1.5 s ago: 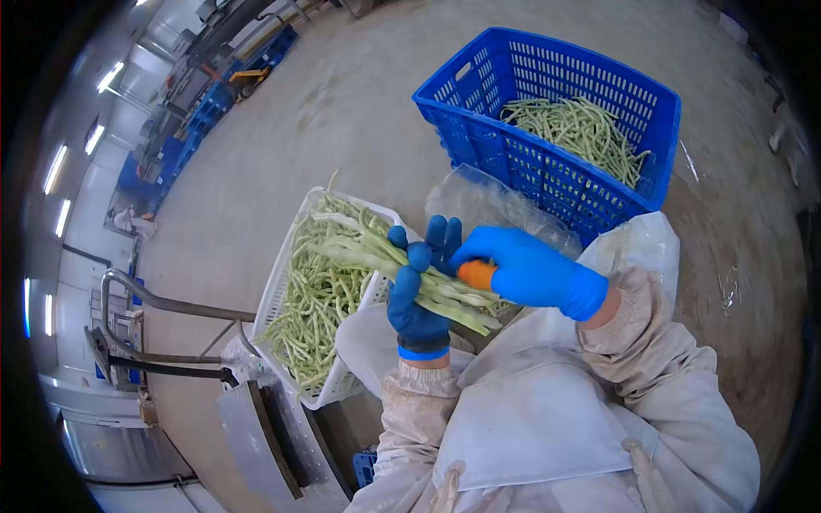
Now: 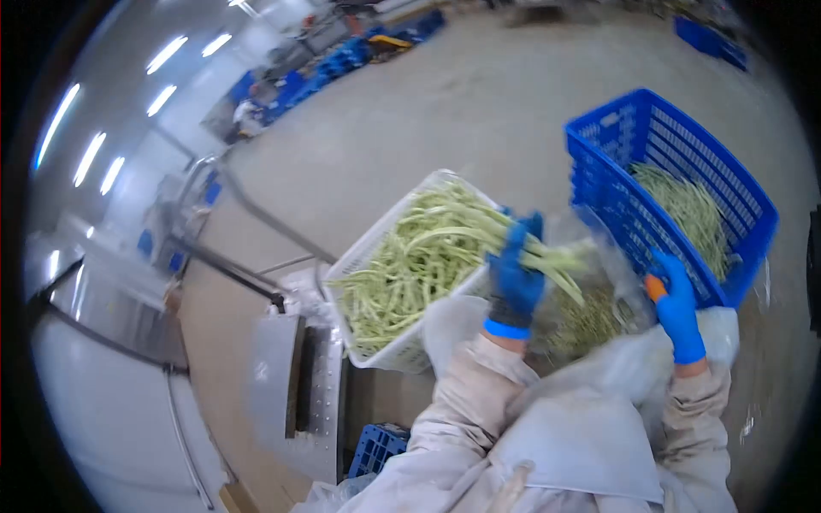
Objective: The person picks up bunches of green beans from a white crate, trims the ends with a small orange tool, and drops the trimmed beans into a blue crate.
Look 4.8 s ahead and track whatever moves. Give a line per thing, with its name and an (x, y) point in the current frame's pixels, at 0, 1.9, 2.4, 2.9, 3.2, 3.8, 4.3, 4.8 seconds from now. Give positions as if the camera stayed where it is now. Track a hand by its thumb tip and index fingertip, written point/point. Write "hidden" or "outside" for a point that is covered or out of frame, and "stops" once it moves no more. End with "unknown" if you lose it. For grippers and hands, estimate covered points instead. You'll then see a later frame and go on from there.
small orange trimming tool: (654, 287) (619, 332) (597, 344) (596, 346) (605, 351) (611, 359) (601, 354) (603, 355)
bunch of green beans: (507, 241) (558, 256) (646, 213) hidden hidden hidden hidden hidden
single green bean: hidden hidden hidden hidden (460, 379) (460, 379) (423, 358) hidden
left hand: (522, 234)/(516, 216) (590, 267)/(585, 243) (633, 184)/(643, 176) (620, 158)/(636, 162) (378, 308)/(396, 298) (463, 381)/(455, 383) (419, 365)/(418, 361) (375, 295)/(355, 295)
right hand: (649, 284)/(647, 261) (618, 326)/(616, 319) (598, 344)/(597, 337) (596, 344)/(594, 338) (600, 352)/(599, 350) (603, 359)/(602, 362) (597, 354)/(596, 358) (598, 353)/(596, 357)

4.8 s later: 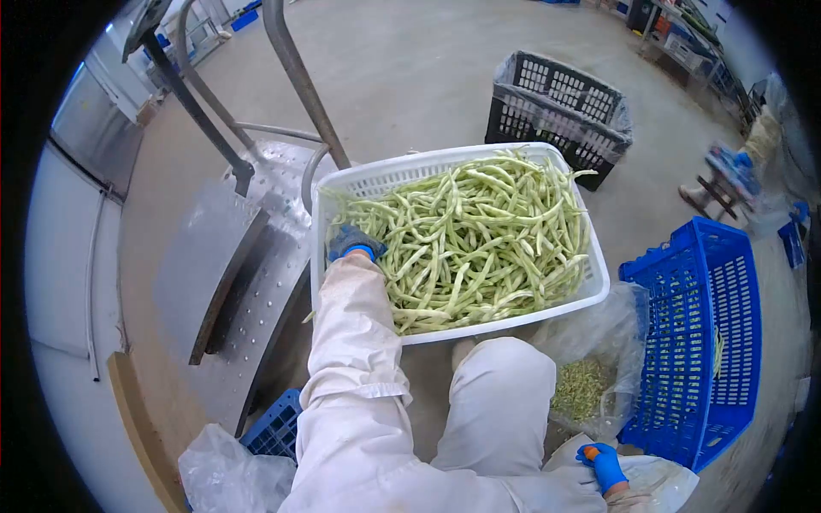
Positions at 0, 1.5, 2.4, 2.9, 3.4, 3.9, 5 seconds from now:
small orange trimming tool: (590, 453) (599, 448) (717, 441) (753, 421) (667, 473) (664, 474) (675, 451)
bunch of green beans: hidden (412, 175) (702, 414) (645, 418) (663, 428) (668, 426) (667, 406)
left hand: (381, 242)/(352, 226) (394, 210)/(402, 182) (701, 432)/(705, 410) (637, 440)/(640, 418) (672, 430)/(673, 424) (680, 435)/(680, 415) (673, 418)/(674, 400)
right hand: (588, 449)/(582, 450) (597, 447)/(591, 444) (722, 435)/(730, 423) (758, 412)/(755, 404) (671, 466)/(673, 460) (666, 469)/(672, 455) (679, 444)/(684, 428)

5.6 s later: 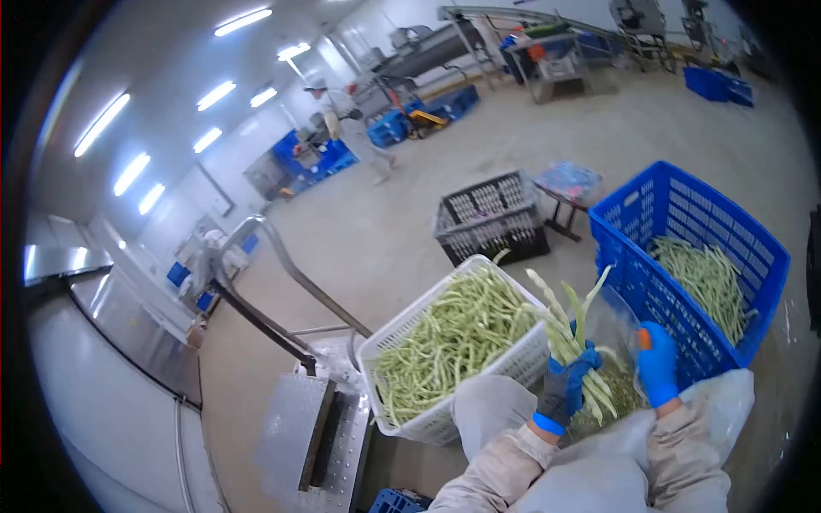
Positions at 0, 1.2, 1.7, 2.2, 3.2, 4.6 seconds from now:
small orange trimming tool: (644, 339) (652, 317) (653, 337) (647, 346) (668, 322) (644, 364)
bunch of green beans: (573, 346) (591, 377) (590, 379) (591, 382) (588, 381) (586, 396)
left hand: (586, 355)/(583, 341) (602, 386)/(610, 360) (597, 389)/(608, 366) (598, 400)/(604, 377) (592, 402)/(596, 386) (585, 419)/(590, 400)
right hand: (646, 335)/(646, 328) (644, 313)/(636, 309) (653, 334)/(646, 323) (644, 336)/(633, 321) (668, 313)/(662, 299) (641, 359)/(625, 352)

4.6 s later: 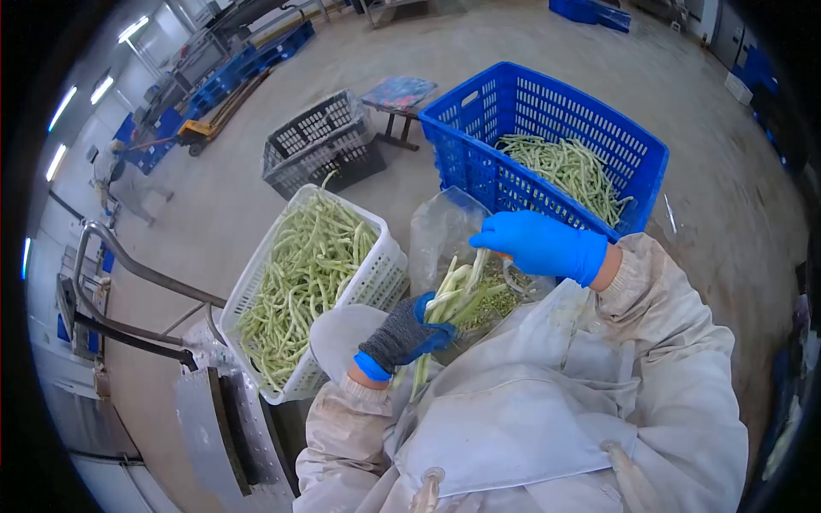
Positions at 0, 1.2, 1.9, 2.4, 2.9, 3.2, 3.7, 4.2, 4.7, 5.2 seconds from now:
small orange trimming tool: (505, 256) (481, 270) (496, 254) (483, 282) (483, 287) (480, 295) (499, 276) (516, 245) (506, 280) (477, 300)
bunch of green beans: (446, 305) (443, 299) (460, 296) (458, 301) (456, 299) (453, 297) (442, 285) (453, 284) (408, 267) (407, 268)
left hand: (454, 332)/(454, 308) (450, 325)/(446, 298) (449, 325)/(446, 291) (447, 325)/(448, 291) (442, 323)/(443, 286) (439, 323)/(440, 287) (438, 313)/(428, 279) (453, 309)/(443, 279) (414, 264)/(416, 239) (407, 265)/(409, 241)
right hand: (501, 251)/(478, 247) (472, 268)/(461, 260) (493, 244)/(480, 231) (489, 282)/(486, 280) (480, 285)/(467, 278) (477, 295)/(468, 291) (496, 268)/(486, 256) (510, 249)/(505, 244) (501, 282)/(495, 263) (478, 299)/(464, 288)

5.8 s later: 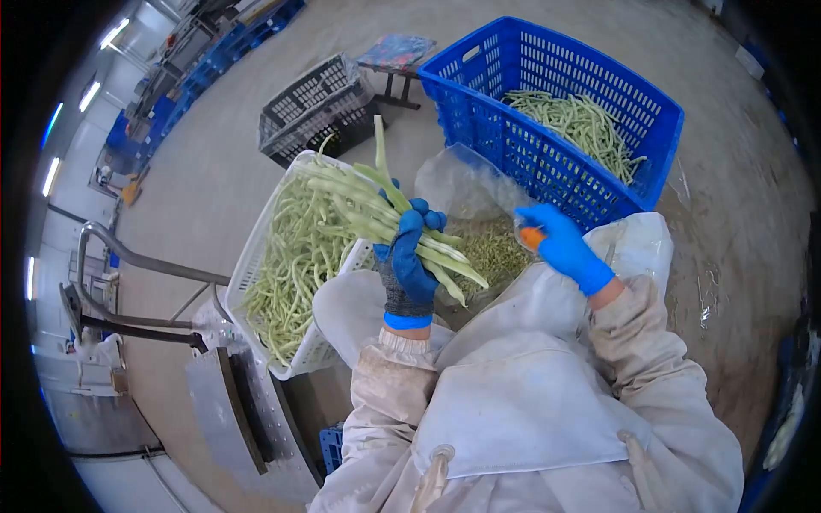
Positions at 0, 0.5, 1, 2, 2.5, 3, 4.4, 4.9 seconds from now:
small orange trimming tool: (531, 237) (494, 263) (495, 263) (521, 236) (485, 255) (461, 275) (498, 251) (504, 261)
bunch of green beans: (391, 222) (392, 221) (385, 222) (398, 227) (403, 222) (389, 222) (386, 213) (373, 215)
left hand: (416, 219)/(398, 191) (422, 216)/(391, 187) (378, 215)/(376, 184) (391, 219)/(392, 186) (397, 220)/(392, 184) (383, 218)/(376, 181) (429, 211)/(394, 185) (373, 198)/(381, 185)
right hand: (526, 233)/(519, 219) (485, 261)/(477, 248) (488, 258)/(478, 239) (515, 236)/(509, 226) (486, 257)/(481, 251) (454, 269)/(443, 253) (494, 253)/(490, 248) (497, 257)/(488, 231)

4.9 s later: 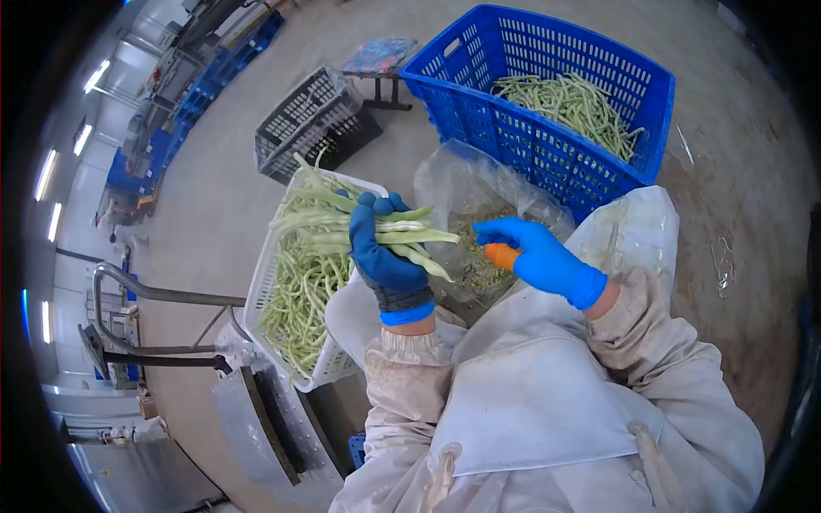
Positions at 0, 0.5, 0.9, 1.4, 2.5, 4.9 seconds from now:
small orange trimming tool: (502, 255) (507, 200) (473, 271) (486, 257) (533, 258) (544, 214)
bunch of green beans: (363, 227) (391, 226) (386, 222) (389, 228) (359, 220) hidden
left hand: (360, 212)/(367, 197) (394, 212)/(393, 188) (397, 214)/(392, 192) (412, 217)/(405, 197) (347, 209)/(344, 180) (281, 296)/(275, 290)
right hand: (494, 253)/(482, 228) (500, 205)/(492, 196) (462, 268)/(457, 267) (476, 253)/(464, 249) (518, 256)/(517, 255) (539, 213)/(534, 215)

